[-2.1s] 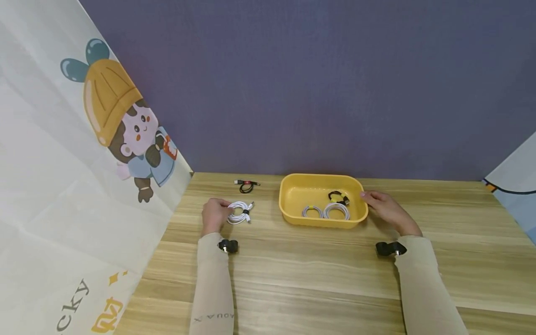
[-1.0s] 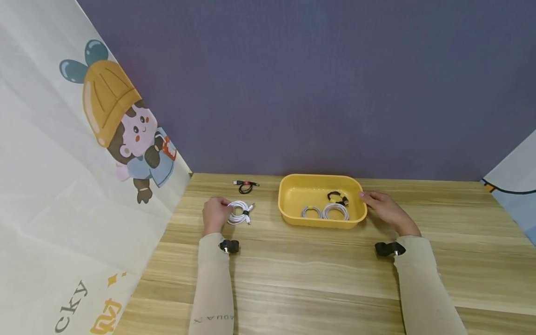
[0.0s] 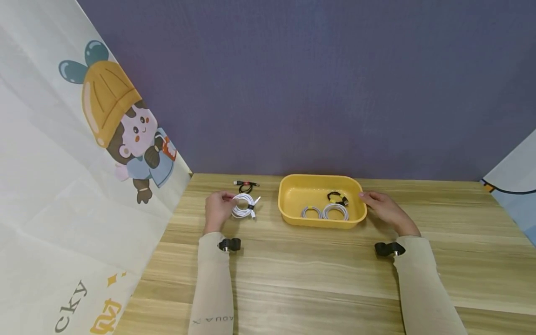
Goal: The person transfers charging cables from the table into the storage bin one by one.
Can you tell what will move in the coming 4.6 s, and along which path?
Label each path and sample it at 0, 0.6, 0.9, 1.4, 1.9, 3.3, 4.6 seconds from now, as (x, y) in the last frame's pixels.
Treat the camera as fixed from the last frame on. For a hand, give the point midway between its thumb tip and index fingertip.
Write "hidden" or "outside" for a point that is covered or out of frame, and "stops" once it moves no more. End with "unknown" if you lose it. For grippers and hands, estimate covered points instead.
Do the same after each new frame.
coiled white cable with black strap: (244, 206) (247, 201) (249, 198) (254, 195) (257, 192) (266, 189) (281, 192)
left hand: (238, 200) (241, 194) (243, 192) (248, 189) (250, 186) (259, 182) (275, 185)

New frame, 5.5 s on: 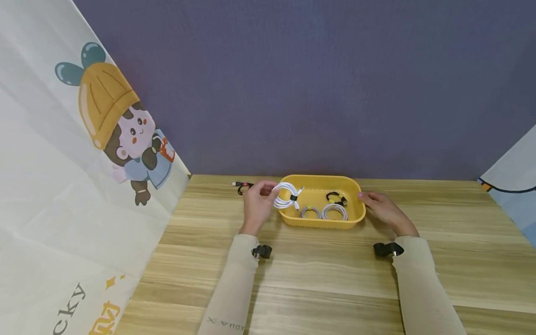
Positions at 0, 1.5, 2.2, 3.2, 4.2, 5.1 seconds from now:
coiled white cable with black strap: (286, 195) (294, 200) (295, 201) (293, 202) (295, 203) (296, 206)
left hand: (280, 187) (289, 193) stops

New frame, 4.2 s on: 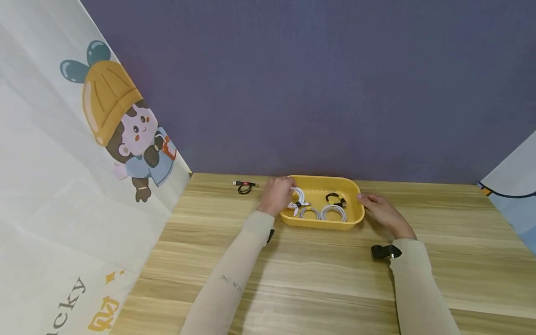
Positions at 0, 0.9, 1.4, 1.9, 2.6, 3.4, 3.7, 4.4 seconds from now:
left hand: (297, 189) (294, 190) (294, 191) (297, 192) (298, 188) (284, 185) (272, 185) (254, 190)

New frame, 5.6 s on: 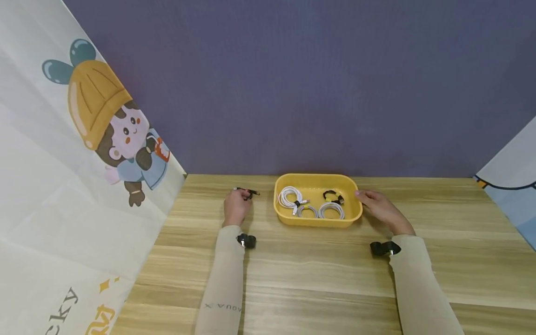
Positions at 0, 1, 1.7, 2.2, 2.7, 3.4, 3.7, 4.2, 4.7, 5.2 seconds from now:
black cable with red strap: (247, 194) (247, 191) (248, 186) (248, 183) (251, 182) (252, 180) (254, 179) (257, 176) (261, 174) (267, 174)
left hand: (252, 199) (250, 195) (248, 188) (249, 184) (250, 182) (252, 179) (254, 178) (256, 177) (260, 177) (266, 178)

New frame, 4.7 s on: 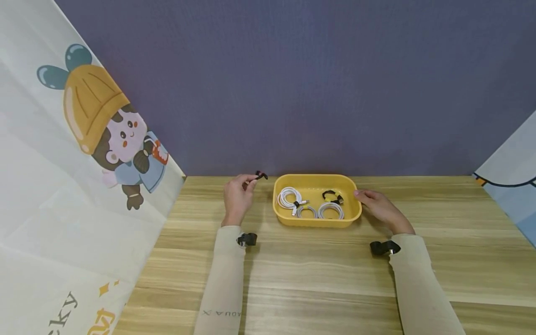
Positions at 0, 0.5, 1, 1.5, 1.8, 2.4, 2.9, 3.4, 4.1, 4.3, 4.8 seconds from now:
black cable with red strap: (260, 176) (266, 175) (273, 176) (276, 177) (279, 176) (283, 178) (287, 180) (290, 182) (295, 183) (297, 184) (301, 183)
left hand: (259, 178) (265, 179) (272, 181) (275, 183) (278, 183) (284, 186) (289, 188) (291, 189) (297, 191) (298, 193) (305, 191)

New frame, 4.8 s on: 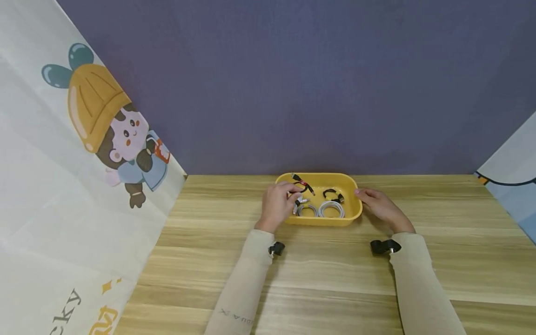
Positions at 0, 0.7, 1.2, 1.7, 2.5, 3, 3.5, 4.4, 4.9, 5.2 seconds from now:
black cable with red strap: (301, 184) (309, 186) (313, 188) (319, 176) (321, 162) (322, 159) (323, 162) (322, 191) stops
left hand: (305, 192) (313, 192) (317, 195) (324, 181) (326, 166) (324, 161) (325, 164) (324, 193) stops
right hand: (359, 192) (359, 192) (360, 192) (362, 177) (359, 158) (357, 152) (357, 152) (361, 184) stops

